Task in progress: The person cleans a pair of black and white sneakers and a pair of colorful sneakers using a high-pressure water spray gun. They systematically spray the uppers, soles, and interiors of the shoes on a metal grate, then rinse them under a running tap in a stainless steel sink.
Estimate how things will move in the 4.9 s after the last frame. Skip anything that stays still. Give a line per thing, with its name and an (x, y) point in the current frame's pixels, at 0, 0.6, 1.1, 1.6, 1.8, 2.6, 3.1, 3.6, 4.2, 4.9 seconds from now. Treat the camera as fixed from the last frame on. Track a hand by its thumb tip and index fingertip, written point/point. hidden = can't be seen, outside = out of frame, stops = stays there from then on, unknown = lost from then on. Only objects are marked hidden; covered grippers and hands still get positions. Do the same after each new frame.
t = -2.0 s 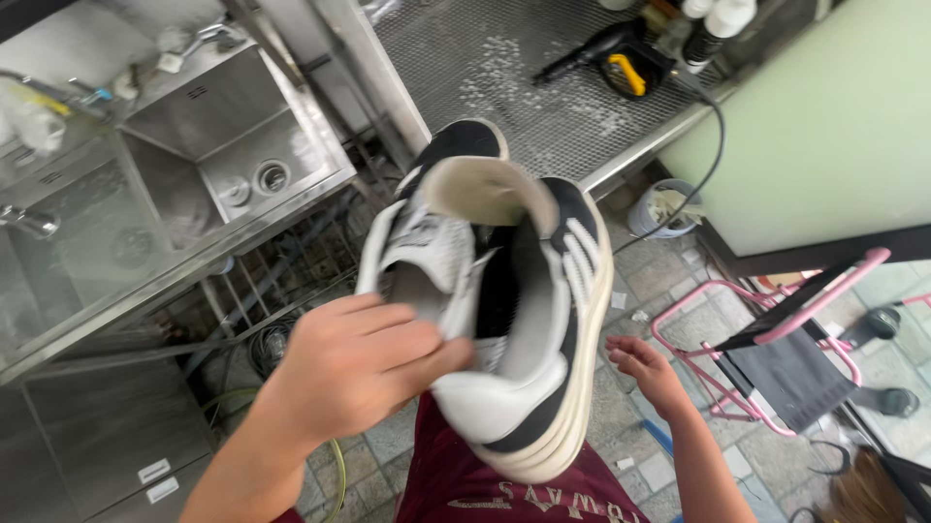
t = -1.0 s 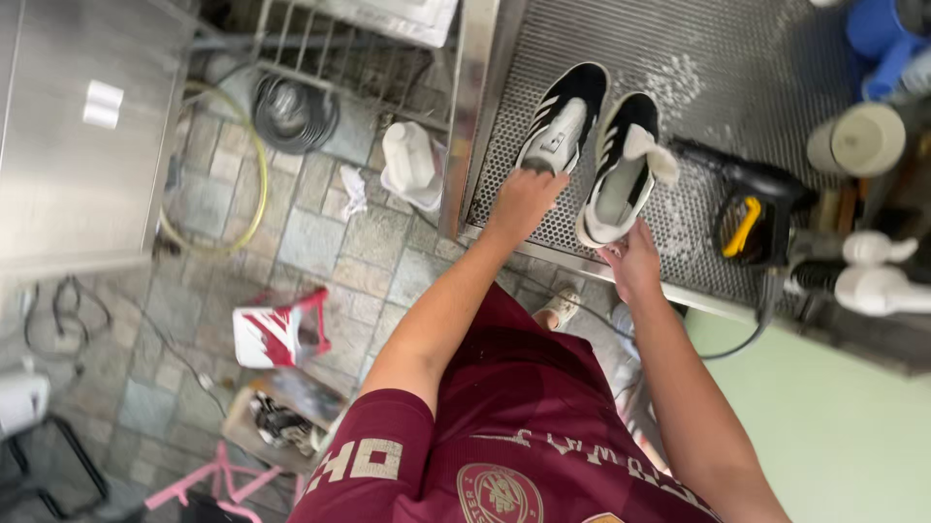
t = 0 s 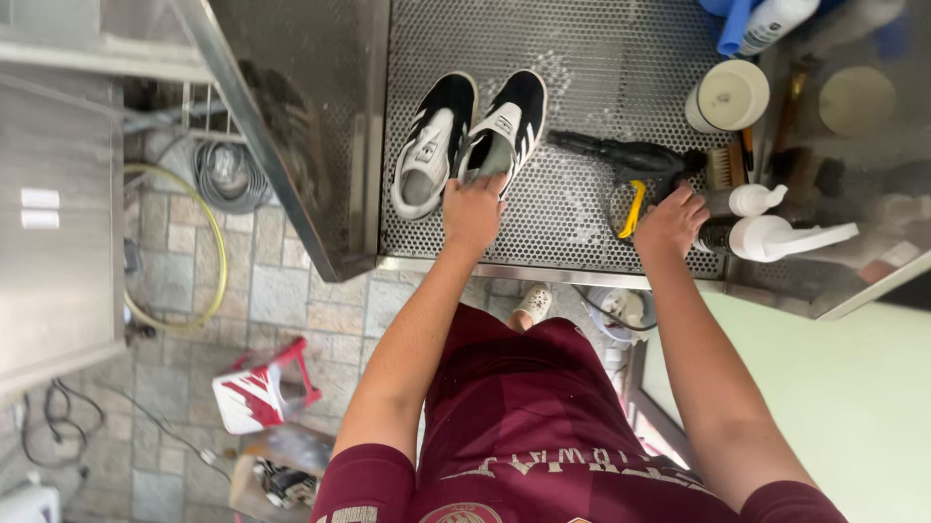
black and white sneaker: (505, 134) (473, 76) (464, 96) (464, 97) (464, 95) (502, 97) (506, 100) stops
black spray gun with yellow trigger: (643, 169) (657, 289) (671, 298) (664, 305) (654, 310) (684, 324) (624, 307) (602, 256) (591, 205) (593, 198)
left hand: (504, 206)/(501, 179) (483, 127)/(468, 103) (488, 132)/(486, 136) (489, 142)/(486, 128) (490, 144)/(487, 129) (491, 137)/(489, 117) (502, 142)/(495, 123) (503, 145)/(496, 127) stops
right hand: (651, 210)/(690, 185) (626, 327)/(613, 310) (665, 322)/(637, 319) (641, 331)/(624, 327) (624, 334)/(608, 330) (636, 352)/(624, 348) (582, 342)/(584, 352) (566, 300)/(570, 315) (560, 254)/(561, 272) (565, 253)/(563, 256)

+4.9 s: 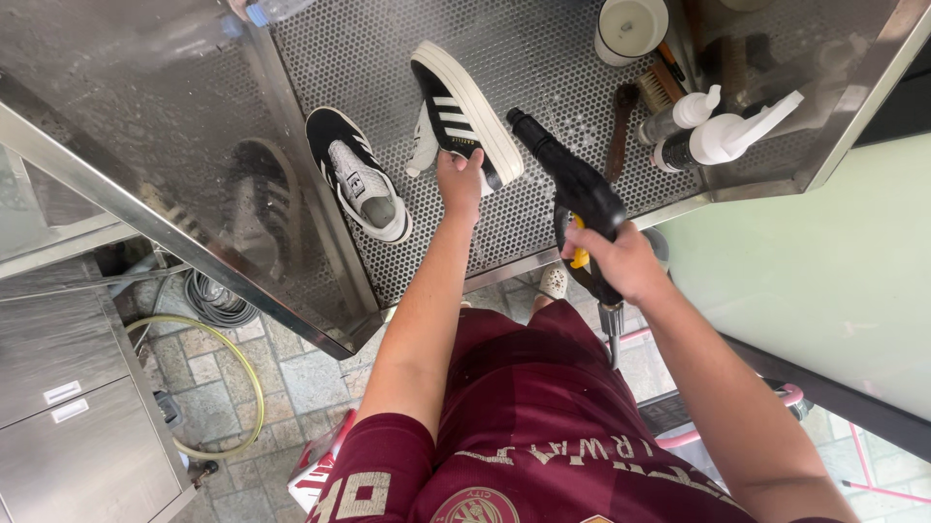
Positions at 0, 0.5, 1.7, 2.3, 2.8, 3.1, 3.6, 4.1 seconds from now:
black and white sneaker: (463, 116) (476, 157) (490, 125) (482, 130) (446, 144) (437, 121) (427, 91) (434, 98)
black spray gun with yellow trigger: (585, 192) (623, 207) (613, 209) (621, 240) (635, 218) (628, 222) (619, 249) (598, 223)
left hand: (479, 154)/(466, 142) (500, 178)/(461, 189) (469, 162)/(459, 189) (436, 132)/(455, 142) (426, 145)/(428, 156) (427, 137)/(425, 149) (451, 124)/(444, 112) (471, 127)/(451, 110)
right hand: (574, 232)/(574, 235) (615, 235)/(610, 235) (621, 231)/(610, 233) (617, 268)/(607, 272) (636, 250)/(633, 261) (620, 267)/(616, 258) (613, 285)/(615, 292) (587, 256)/(594, 267)

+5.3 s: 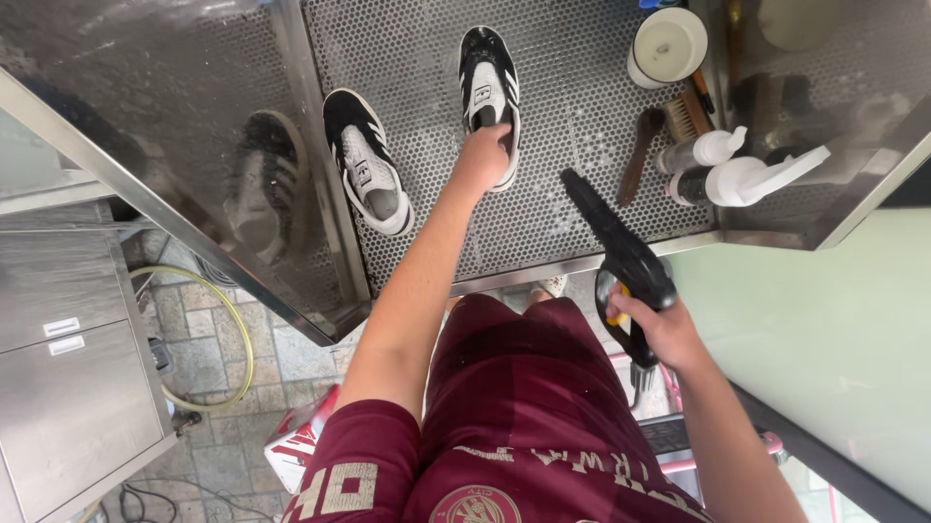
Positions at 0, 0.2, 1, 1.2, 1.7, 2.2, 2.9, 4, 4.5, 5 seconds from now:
black and white sneaker: (489, 102) (496, 101) (455, 42) (467, 62) (469, 69) (461, 74) (458, 81) (469, 89) stops
black spray gun with yellow trigger: (631, 263) (655, 274) (679, 253) (673, 252) (627, 263) (601, 232) (595, 227) (563, 209) stops
left hand: (503, 142)/(506, 122) (489, 128)/(477, 124) (474, 108)/(422, 83) (466, 109)/(435, 87) (453, 118)/(443, 100) (447, 123)/(441, 106) (462, 135)/(426, 104) (450, 129)/(427, 98) (448, 132)/(423, 102) (446, 142)/(425, 100)
right hand: (617, 300)/(616, 294) (639, 308)/(636, 303) (669, 291)/(666, 286) (661, 289)/(659, 293) (615, 296)/(619, 302) (583, 268)/(587, 274) (581, 271)/(580, 259) (554, 248)/(570, 248) (551, 250)/(562, 253) (552, 249)/(562, 254)

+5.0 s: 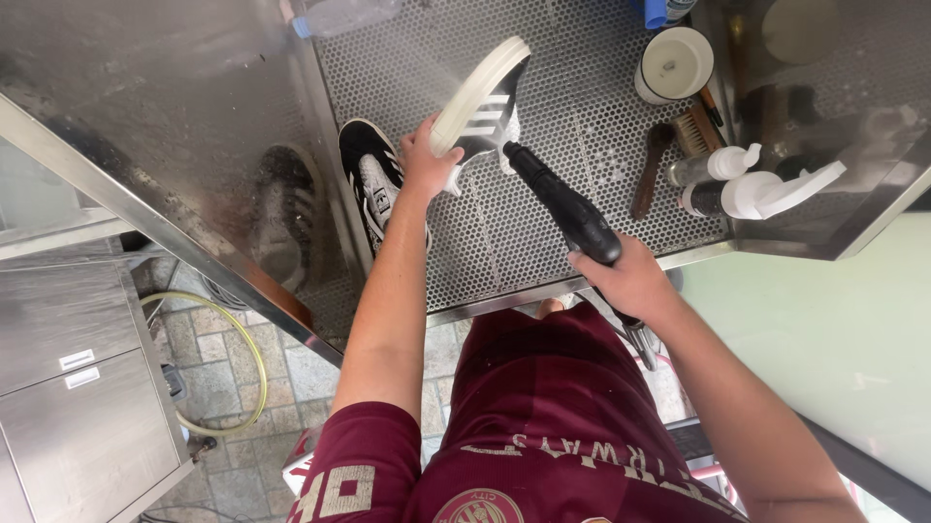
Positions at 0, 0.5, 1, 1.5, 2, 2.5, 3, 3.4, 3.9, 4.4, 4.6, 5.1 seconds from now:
black and white sneaker: (480, 105) (477, 108) (481, 106) (480, 104) (478, 105) (473, 101) (480, 134) (482, 131) (475, 139) (483, 143) (479, 142) (491, 142)
black spray gun with yellow trigger: (582, 222) (620, 226) (636, 270) (633, 245) (632, 242) (649, 232) (670, 254) (656, 236) (661, 224) (663, 213) (664, 219) (656, 251)
left hand: (459, 157)/(437, 117) (479, 152)/(458, 142) (482, 150)/(452, 120) (484, 150)/(454, 120) (484, 151)/(454, 119) (503, 138)/(445, 114) (472, 167)/(476, 155) (520, 178)/(485, 159) (499, 169)/(487, 129) (505, 174)/(495, 132) (505, 169)/(494, 132) (480, 190)/(489, 165)
right hand: (573, 259)/(583, 264) (604, 260)/(605, 263) (619, 299)/(625, 306) (615, 275)/(624, 288) (616, 274)/(624, 288) (629, 269)/(628, 266) (652, 287)/(650, 286) (642, 269)/(644, 275) (646, 256)/(649, 264) (643, 246)/(648, 252) (644, 255)/(641, 262) (639, 283)/(639, 288)

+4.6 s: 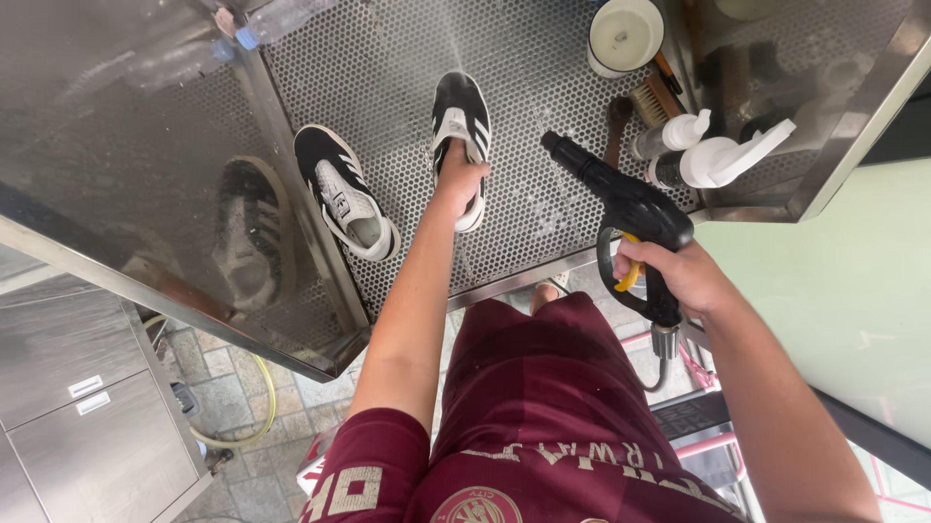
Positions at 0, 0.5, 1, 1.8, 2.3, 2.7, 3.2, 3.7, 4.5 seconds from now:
black and white sneaker: (461, 142) (473, 142) (474, 145) (464, 126) (462, 104) (462, 111) (462, 108) (460, 109) (461, 118)
black spray gun with yellow trigger: (643, 209) (640, 241) (634, 228) (630, 271) (646, 276) (636, 275) (640, 238) (638, 244) (625, 254)
left hand: (488, 168)/(475, 132) (466, 190)/(472, 164) (458, 194)/(471, 171) (488, 104)/(470, 99) (482, 90)/(474, 82) (478, 87)/(476, 84) (477, 152)/(474, 146) (473, 147)/(473, 140) (454, 147)/(439, 130)
right hand: (625, 247)/(623, 254) (625, 276)/(626, 280) (621, 260)/(629, 267) (614, 302)/(616, 302) (631, 307)/(630, 307) (623, 308)/(625, 308) (627, 273)/(629, 277) (628, 277)/(626, 278) (612, 285)/(614, 287)

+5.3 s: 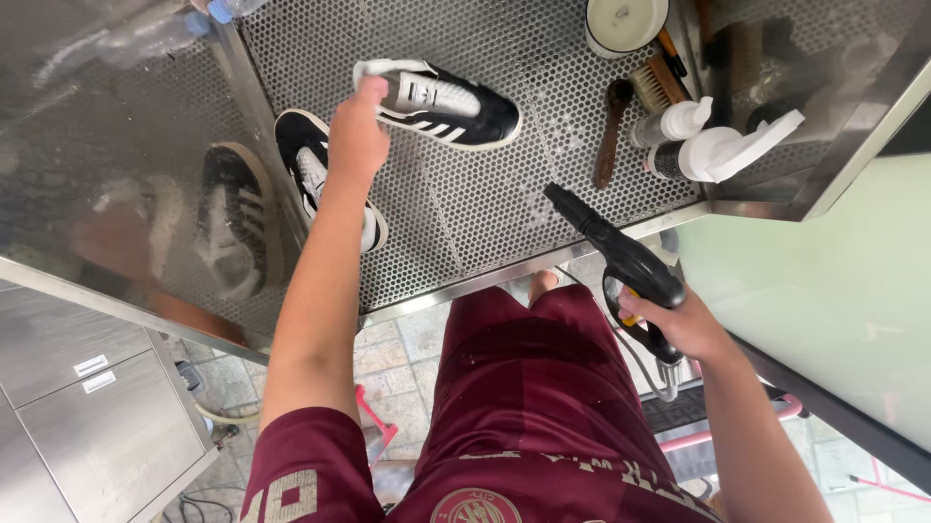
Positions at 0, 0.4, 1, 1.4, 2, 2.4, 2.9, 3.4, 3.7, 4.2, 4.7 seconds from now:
black and white sneaker: (439, 106) (443, 100) (455, 95) (453, 92) (449, 107) (454, 93) (436, 123) (449, 215) (412, 383) (218, 464) (75, 392)
black spray gun with yellow trigger: (634, 264) (631, 260) (619, 258) (629, 249) (622, 253) (632, 243) (625, 239) (635, 222) (593, 195) (574, 187) hidden
left hand: (381, 112)/(384, 84) (436, 87)/(418, 60) (451, 51)/(452, 48) (448, 54)/(452, 50) (433, 125)/(425, 64) (408, 91)/(410, 88) (409, 138)/(433, 123) (462, 235)/(435, 217) (411, 407)/(394, 377) (231, 481)/(219, 459) (73, 413)/(49, 401)
right hand: (623, 301)/(624, 299) (619, 303)/(623, 303) (604, 296)/(612, 300) (611, 291)/(615, 287) (607, 290)/(608, 291) (620, 278)/(620, 279) (616, 276)/(619, 275) (630, 258)/(627, 251) (590, 228)/(587, 225) (562, 207)/(570, 205) (545, 239)/(561, 231)

